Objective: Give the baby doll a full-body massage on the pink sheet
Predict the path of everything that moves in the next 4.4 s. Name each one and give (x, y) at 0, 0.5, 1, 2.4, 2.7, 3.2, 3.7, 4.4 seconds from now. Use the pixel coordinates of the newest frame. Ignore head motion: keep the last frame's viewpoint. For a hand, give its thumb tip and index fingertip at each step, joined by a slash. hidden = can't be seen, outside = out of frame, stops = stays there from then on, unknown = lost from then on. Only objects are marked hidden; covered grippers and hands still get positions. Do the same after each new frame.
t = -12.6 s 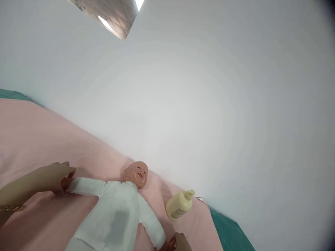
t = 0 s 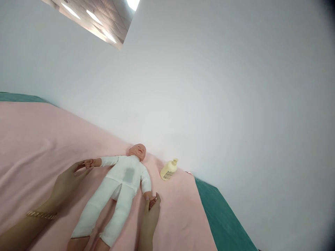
right hand: (151, 194)/(156, 194) (151, 194)/(155, 195) (158, 191)/(160, 188) (163, 186)/(160, 187) (162, 186)/(163, 185) (161, 185)/(161, 187) (161, 185)/(160, 187) (163, 186)/(162, 185)

